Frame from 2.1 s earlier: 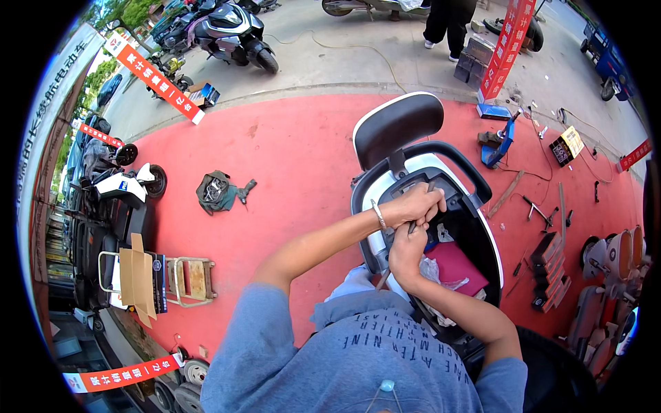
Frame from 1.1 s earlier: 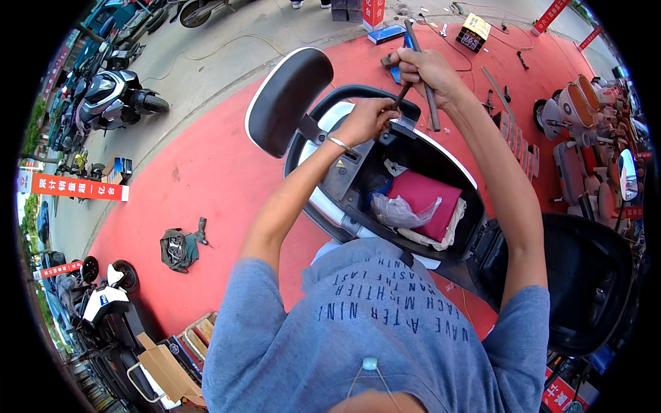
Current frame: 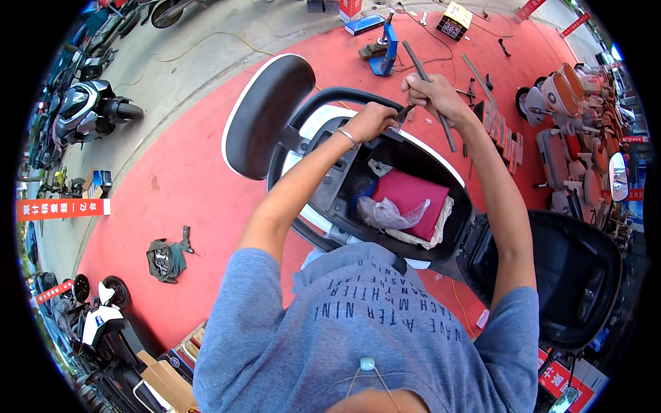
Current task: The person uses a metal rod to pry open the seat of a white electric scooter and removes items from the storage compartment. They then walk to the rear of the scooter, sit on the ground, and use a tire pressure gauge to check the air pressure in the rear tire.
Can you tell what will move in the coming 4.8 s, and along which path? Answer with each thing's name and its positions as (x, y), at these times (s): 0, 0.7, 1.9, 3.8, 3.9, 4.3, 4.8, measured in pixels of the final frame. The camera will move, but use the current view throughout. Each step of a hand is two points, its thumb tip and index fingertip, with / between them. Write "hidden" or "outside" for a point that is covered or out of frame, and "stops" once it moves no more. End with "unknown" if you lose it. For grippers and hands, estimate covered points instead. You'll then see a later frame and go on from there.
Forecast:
metal T-handle socket wrench: (426, 98) (429, 114) (426, 110) (401, 93) (407, 93) (414, 111) (396, 105)
left hand: (395, 122)/(392, 120) (417, 123)/(415, 118) (412, 122)/(404, 119) (401, 120)/(398, 115) (404, 123)/(401, 117) (402, 124)/(391, 123) (391, 96)/(382, 78)
right hand: (409, 76)/(405, 89) (440, 57)/(436, 49) (456, 105)/(441, 104) (427, 139)/(403, 135) (417, 129)/(389, 120) (436, 115)/(437, 117) (393, 111)/(399, 107)

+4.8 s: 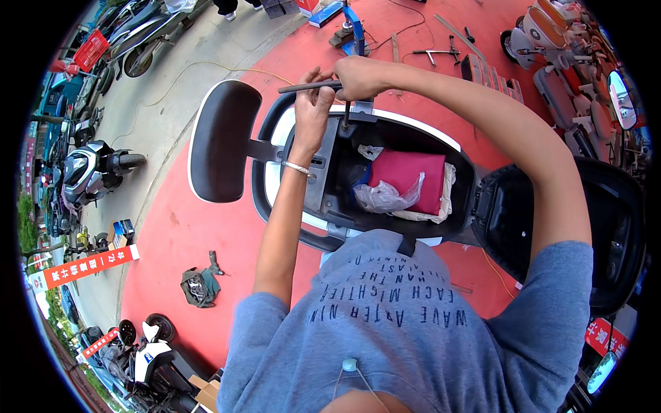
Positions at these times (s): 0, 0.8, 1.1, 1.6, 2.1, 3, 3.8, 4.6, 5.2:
metal T-handle socket wrench: (344, 90) (365, 88) (482, 191) (484, 276) (471, 233) (421, 223) (458, 236) (443, 233) (447, 234)
folded beige cloth: (445, 201) (445, 201) (445, 201) (430, 200) (401, 189) (406, 180) stops
folded magenta cloth: (409, 180) (409, 180) (409, 180) (409, 180) (369, 170) (374, 192) stops
blue plastic packet: hidden hidden hidden hidden (450, 197) (450, 197) (435, 205) (442, 203) (435, 209)
small pink cloth: hidden hidden hidden hidden (460, 176) (427, 166) (431, 162) stops
left hand: (325, 84)/(323, 67) (340, 32)/(379, 46) (412, 137)/(421, 136) (437, 196)/(435, 192) (387, 198)/(390, 193) (427, 187)/(427, 185) (424, 194)/(429, 182) (415, 204)/(412, 201) (423, 215)/(430, 214)
right hand: (345, 96)/(352, 90) (362, 89)/(357, 91) (501, 192)/(496, 210) (493, 289)/(486, 284) (470, 240)/(468, 239) (417, 231)/(420, 228) (465, 246)/(458, 244) (445, 228)/(439, 230) (450, 227)/(445, 227)

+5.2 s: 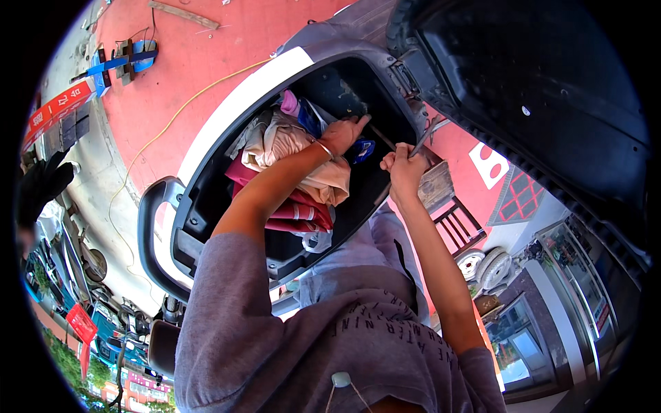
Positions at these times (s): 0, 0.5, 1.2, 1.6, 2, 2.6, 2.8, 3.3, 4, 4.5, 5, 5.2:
metal T-handle socket wrench: (402, 153) (396, 165) (397, 160) (399, 159) (392, 155) (387, 161) (388, 164) (383, 153) (381, 159) (385, 163) stops
left hand: (359, 132)/(366, 121) (375, 139)/(376, 132) (375, 136)/(377, 128) (376, 136)/(377, 126) (373, 133)/(374, 125) stops
right hand: (398, 141)/(393, 146) (437, 152)/(433, 145) (382, 163)/(396, 189) (393, 162)/(414, 158) (399, 157)/(406, 143) (383, 159)/(386, 169) (404, 160)/(403, 146) (379, 140)/(376, 161) (382, 155)/(383, 165) (393, 165)/(400, 167) (390, 175)/(403, 164) (385, 173)/(402, 165)

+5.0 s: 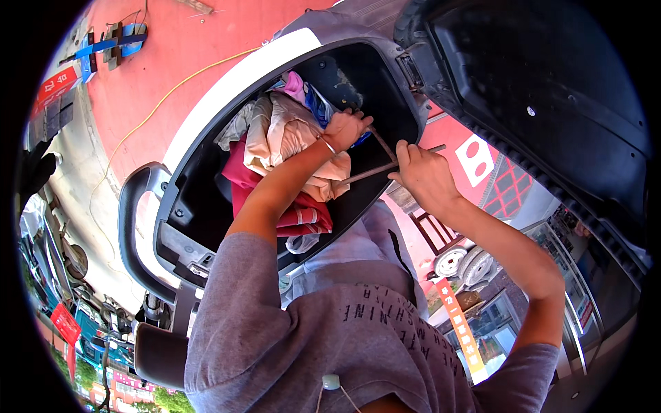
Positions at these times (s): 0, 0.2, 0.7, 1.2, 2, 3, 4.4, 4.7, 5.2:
metal T-handle socket wrench: (393, 160) (390, 158) (394, 154) (402, 146) (390, 151) (402, 151) (393, 142) (384, 145) (399, 142)
right hand: (394, 168)/(407, 158) (387, 166)/(405, 159) (389, 169)/(402, 164) (389, 139)/(386, 159) (394, 144)/(385, 158) (419, 142)/(419, 128) (407, 145)/(396, 131) (386, 146)/(389, 143) (396, 132)/(397, 140)

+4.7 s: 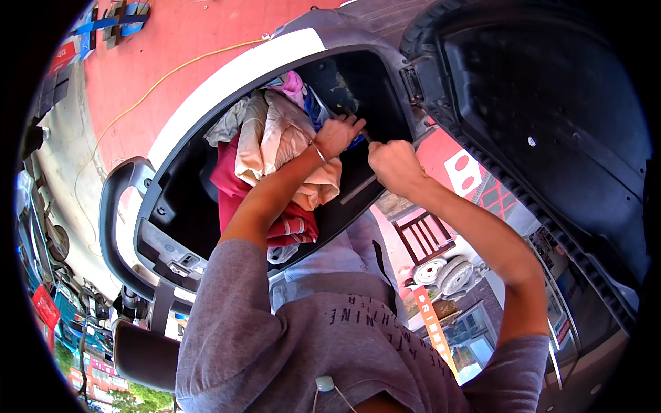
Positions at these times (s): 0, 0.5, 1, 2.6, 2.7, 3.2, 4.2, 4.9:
metal T-handle socket wrench: (377, 157) (393, 156) (391, 161) (380, 79) (380, 77) (350, 77) (378, 98) (384, 131)
left hand: (361, 132)/(362, 122) (361, 132)/(366, 123) (362, 130)/(363, 121) (365, 131)/(352, 128) (365, 130)/(351, 129) (352, 91)/(335, 74) (349, 83)/(350, 77) (355, 93)/(358, 86)
right hand: (378, 158)/(382, 156) (390, 145)/(390, 154) (393, 164)/(388, 152) (379, 78)/(394, 93) (378, 76)/(393, 92) (350, 85)/(366, 93) (373, 70)/(338, 47) (398, 134)/(392, 119)

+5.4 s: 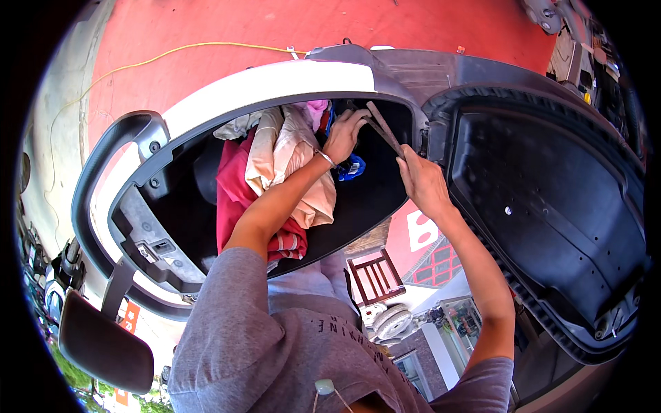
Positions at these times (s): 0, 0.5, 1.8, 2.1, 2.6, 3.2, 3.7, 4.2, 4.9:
metal T-handle socket wrench: (393, 145) (396, 140) (387, 147) (391, 160) (391, 157) (367, 138) (388, 155) (390, 150) (382, 156)
right hand: (400, 162)/(404, 148) (404, 157)/(407, 146) (401, 133)/(381, 105) (386, 201)/(367, 192) (380, 197)/(356, 190) (368, 159)/(353, 145) (385, 157)/(399, 162) (389, 143)/(390, 162) (392, 150)/(399, 164)

